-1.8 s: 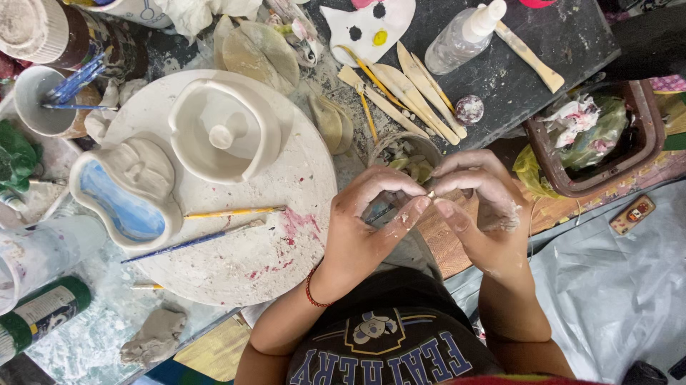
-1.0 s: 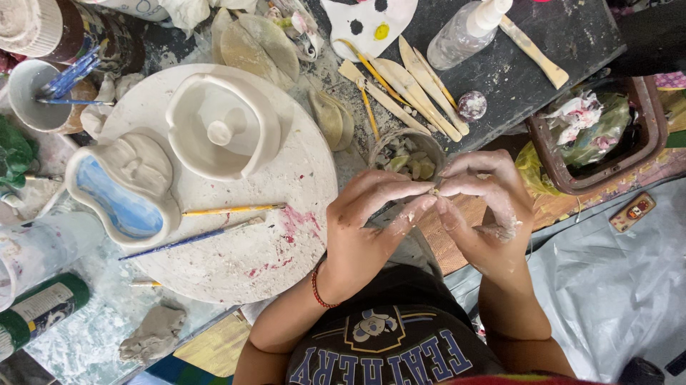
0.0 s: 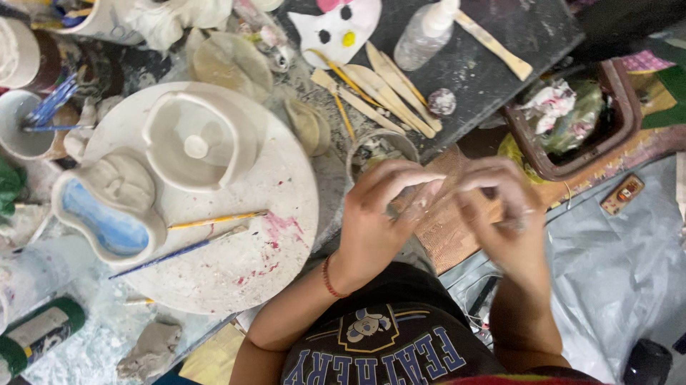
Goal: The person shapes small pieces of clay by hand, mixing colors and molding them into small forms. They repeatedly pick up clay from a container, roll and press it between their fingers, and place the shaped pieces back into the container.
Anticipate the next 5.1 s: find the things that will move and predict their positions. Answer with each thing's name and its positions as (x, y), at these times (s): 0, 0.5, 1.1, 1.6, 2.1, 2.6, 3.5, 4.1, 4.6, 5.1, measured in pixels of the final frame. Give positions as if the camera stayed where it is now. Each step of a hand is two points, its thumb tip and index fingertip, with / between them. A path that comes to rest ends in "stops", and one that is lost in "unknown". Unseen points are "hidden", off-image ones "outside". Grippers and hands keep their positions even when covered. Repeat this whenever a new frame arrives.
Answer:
small plastic cup of clay scraps: (383, 158) (383, 158) (386, 158) (399, 184) (257, 269) (245, 266) (242, 261) (255, 255) stops
left hand: (434, 192)/(434, 175) (548, 213)/(542, 195) (403, 199)/(376, 147) (407, 238)/(339, 186) (261, 343)/(146, 336) (263, 333)/(143, 325) (251, 321)/(149, 320) (264, 311)/(159, 318) (266, 313)/(161, 323) (266, 309)/(162, 317)
right hand: (458, 199)/(462, 187) (532, 201)/(549, 172) (421, 104)/(461, 56) (419, 160)/(450, 118) (277, 327)/(221, 273) (257, 333)/(190, 287) (251, 310)/(238, 313) (237, 313)/(205, 320) (252, 321)/(239, 326) (237, 313)/(216, 320)

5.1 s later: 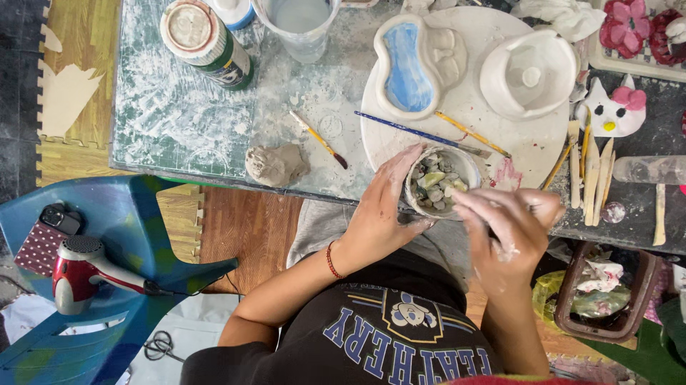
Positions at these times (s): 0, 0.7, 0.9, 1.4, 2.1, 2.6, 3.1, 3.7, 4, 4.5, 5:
small plastic cup of clay scraps: (443, 182) (448, 185) (449, 185) (450, 185) (450, 190) (453, 191) (453, 192) (462, 194) (467, 194) (468, 199) (463, 195)
left hand: (430, 222)/(417, 148) (421, 226)/(420, 157) (424, 227)/(419, 159) (427, 226)/(420, 159) (432, 237)/(422, 163) (430, 232)/(426, 168) (442, 238)/(428, 174) (434, 233)/(434, 171) (445, 234)/(436, 172) (445, 240)/(444, 172) (445, 233)/(431, 173)
right hand: (452, 204)/(455, 193) (422, 220)/(436, 209) (428, 222)/(438, 213) (429, 221)/(437, 212) (433, 234)/(453, 222) (430, 223)/(437, 217) (461, 218)/(467, 205) (428, 228)/(442, 221) (442, 228)/(451, 222) (433, 234)/(456, 220) (441, 229)/(448, 225)

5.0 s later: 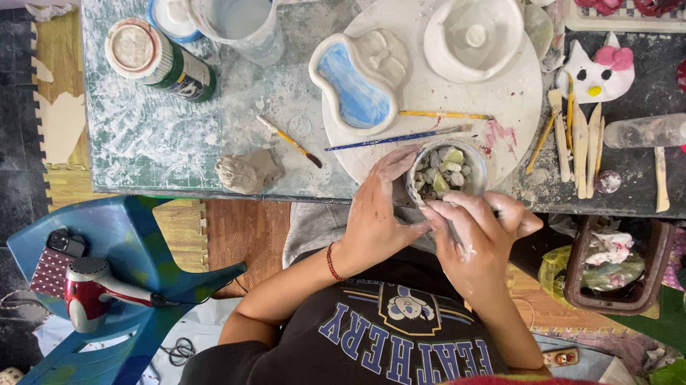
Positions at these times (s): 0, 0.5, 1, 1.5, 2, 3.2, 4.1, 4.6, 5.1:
small plastic cup of clay scraps: (447, 174) (447, 177) (449, 176) (449, 178) (446, 177) (445, 178) (431, 176) (412, 163) (413, 167)
left hand: (434, 215)/(411, 155) (439, 219)/(411, 158) (440, 214)/(413, 159) (443, 220)/(413, 161) (436, 210)/(409, 159) (437, 216)/(406, 159) (423, 218)/(404, 146) (397, 216)/(384, 144) (387, 215)/(367, 142)
right hand: (429, 212)/(435, 206) (442, 200)/(452, 196) (425, 207)/(434, 205) (455, 199)/(459, 190) (409, 207)/(429, 186) (459, 192)/(464, 186) (436, 176)/(441, 171) (386, 172)/(399, 165) (391, 167)/(399, 161)

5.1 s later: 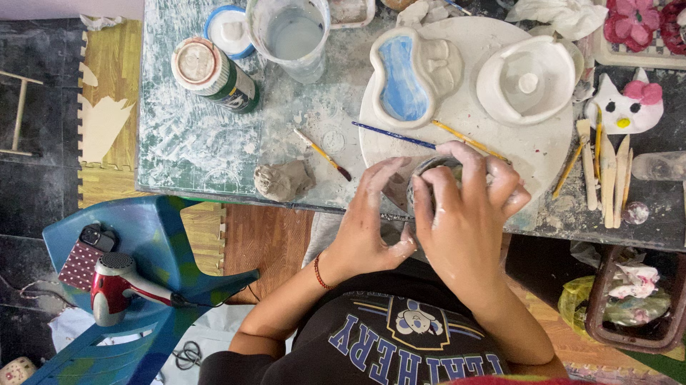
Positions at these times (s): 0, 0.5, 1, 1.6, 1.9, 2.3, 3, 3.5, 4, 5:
small plastic cup of clay scraps: (439, 187) (460, 199) stops
large clear plastic water cup: (292, 35) (292, 35) (294, 34) (417, 153) (425, 186) (423, 190) (421, 181) (418, 178) (327, 134) (320, 74)
left hand: (411, 233)/(396, 162) (328, 85)/(251, 57) (335, 43)/(256, 17) (424, 184)/(393, 104) (416, 213)/(416, 129) (409, 221)/(423, 149) (401, 216)/(419, 145) (406, 212)/(404, 134) (357, 167)/(283, 109) (342, 129)/(247, 93)
right hand: (418, 187)/(427, 182) (455, 200)/(472, 202) (452, 206)/(470, 205) (455, 189)/(465, 173) (478, 184)/(474, 170) (477, 184)/(474, 172) (476, 184)/(475, 172) (478, 185)/(474, 173) (417, 241)/(460, 155) (410, 229)/(423, 193)

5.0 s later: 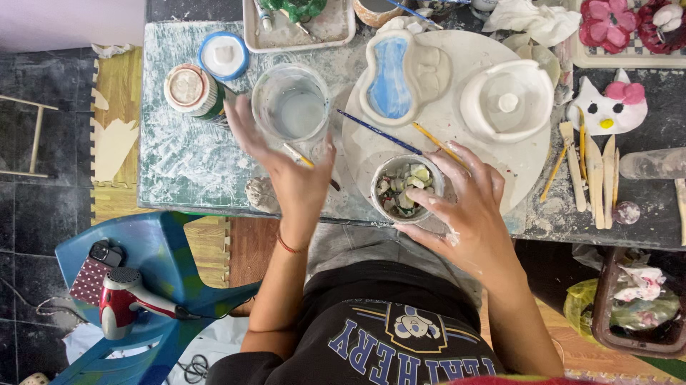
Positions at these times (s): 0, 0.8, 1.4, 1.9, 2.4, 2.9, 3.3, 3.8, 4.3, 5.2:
small plastic cup of clay scraps: (406, 188) (542, 229) (607, 245) (583, 223) (580, 220) (583, 216) (589, 212) (586, 212) (626, 216) (637, 214)
left hand: (327, 137)/(228, 112) (485, 276)/(482, 241) (507, 285)/(548, 223) (500, 259)/(524, 196) (502, 263)/(526, 199) (499, 262)/(529, 200) (505, 260)/(533, 199) (501, 261)/(530, 199) (541, 271)/(565, 204) (534, 267)/(571, 203)
right hand: (399, 231)/(409, 195) (465, 262)/(560, 216) (505, 259)/(585, 238) (507, 249)/(574, 224) (557, 260)/(560, 237) (547, 261)/(543, 241) (538, 264)/(541, 248) (539, 262)/(540, 244) (551, 253)/(555, 236) (539, 250)/(544, 242)

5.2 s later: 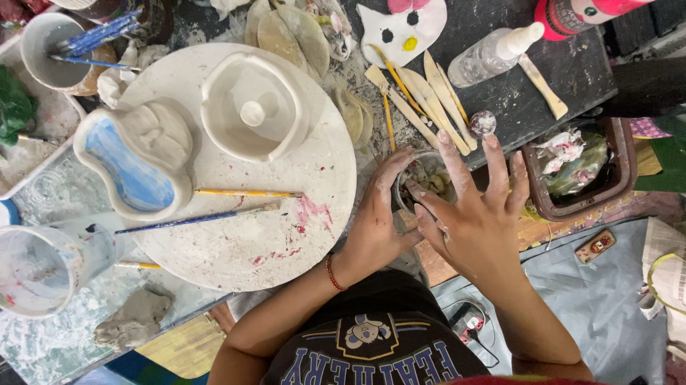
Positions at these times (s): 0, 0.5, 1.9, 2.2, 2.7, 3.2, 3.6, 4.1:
small clear spray bottle: (492, 56) (492, 56) (490, 209) (453, 226) (453, 231) (471, 223) (470, 219) (462, 224)
left hand: (428, 226)/(406, 158) (432, 227)/(404, 161) (423, 216)/(391, 153) (426, 213)/(391, 151) (422, 216)/(398, 155) (423, 217)/(396, 156) (423, 217)/(397, 159) (428, 217)/(403, 158)
right hand: (421, 207)/(421, 196) (430, 197)/(425, 186) (457, 220)/(486, 171) (433, 233)/(440, 200) (431, 237)/(441, 206) (447, 220)/(460, 195) (451, 214)/(458, 189) (443, 225)/(447, 198)

